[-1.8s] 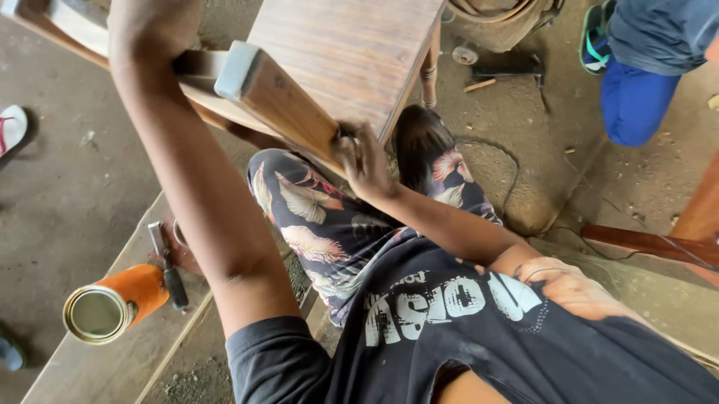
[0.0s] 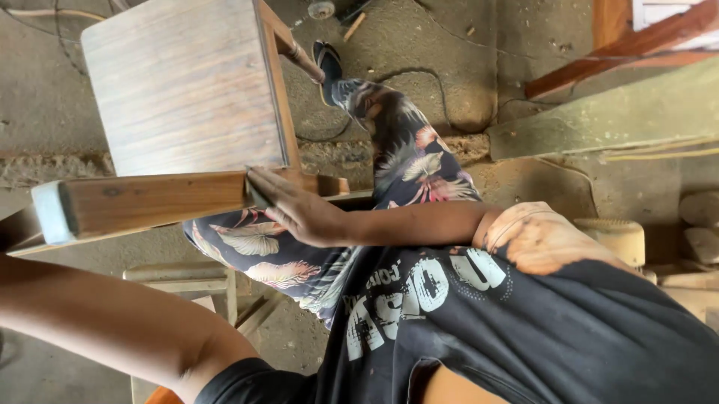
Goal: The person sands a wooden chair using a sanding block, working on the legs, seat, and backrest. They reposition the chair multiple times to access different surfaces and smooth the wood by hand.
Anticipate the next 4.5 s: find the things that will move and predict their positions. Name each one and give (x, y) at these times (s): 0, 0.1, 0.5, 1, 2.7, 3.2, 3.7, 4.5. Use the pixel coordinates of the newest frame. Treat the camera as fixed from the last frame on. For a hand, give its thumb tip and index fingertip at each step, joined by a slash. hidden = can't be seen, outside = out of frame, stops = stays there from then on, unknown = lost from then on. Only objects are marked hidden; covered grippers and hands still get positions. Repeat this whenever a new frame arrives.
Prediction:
wooden chair: hidden hidden (164, 157) (169, 168) hidden (167, 174) (164, 169) (175, 146)
folded sandpaper block: (254, 191) (253, 201) (222, 193) (239, 195) (167, 199) (226, 233) (236, 220) (238, 209)
right hand: (267, 209)/(245, 173) (259, 234)/(244, 187) (235, 236)/(219, 188) (238, 244)/(237, 189) (192, 219)/(167, 175) (244, 237)/(220, 221) (237, 226)/(227, 207) (232, 225)/(217, 170)

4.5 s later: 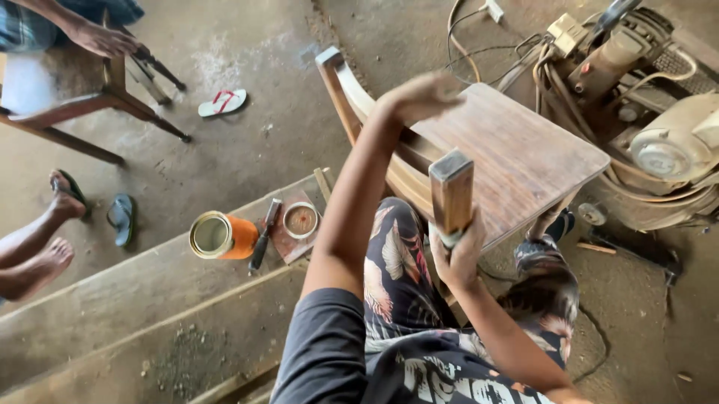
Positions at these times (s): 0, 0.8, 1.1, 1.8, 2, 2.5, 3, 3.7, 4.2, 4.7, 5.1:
wooden chair: (472, 174) (473, 170) (462, 168) (468, 159) (491, 167) (476, 166) (463, 166) (474, 163) (468, 158) (470, 159) (481, 160)
folded sandpaper block: (451, 236) (427, 175) (441, 229) (445, 180) (440, 116) (463, 145) (501, 187) (427, 187) (440, 210) (447, 227) (443, 163)
left hand: (459, 106)/(448, 102) (429, 55)/(419, 55) (423, 47)/(418, 53) (431, 51)/(422, 62) (433, 51)/(427, 55) unknown
right hand: (434, 235)/(476, 210) (403, 176)/(462, 124) (420, 218)/(464, 186) (464, 163)/(462, 157) (453, 127)/(469, 109) (453, 158)/(466, 125) (499, 191)/(500, 168) (425, 195)/(434, 164) (429, 232)/(461, 190) (434, 231)/(430, 222) (428, 182)/(422, 160)

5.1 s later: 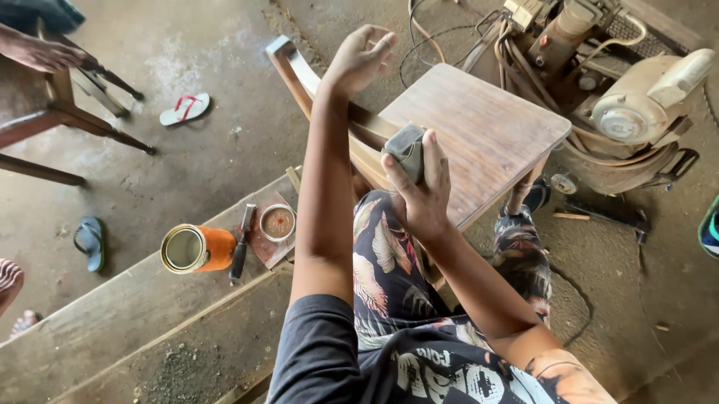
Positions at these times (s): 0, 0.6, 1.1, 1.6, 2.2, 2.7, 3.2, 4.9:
wooden chair: (449, 151) (437, 150) (419, 148) (406, 172) (388, 177) (415, 159) (418, 157) hidden
folded sandpaper block: (410, 160) (379, 158) (409, 228) (526, 229) hidden hidden hidden (537, 178)
left hand: (395, 38)/(393, 41) (360, 23)/(359, 27) (346, 49)/(328, 64) (326, 44)/(326, 58) (306, 67)/(299, 77) (336, 58)/(316, 68) (339, 54)/(321, 68) unknown
right hand: (398, 181)/(388, 160) (368, 166)/(399, 125) (404, 233)/(410, 221) (513, 233)/(533, 227) (510, 177)/(515, 170) (499, 174)/(520, 158) (525, 158)/(536, 150) (533, 185)/(532, 177)

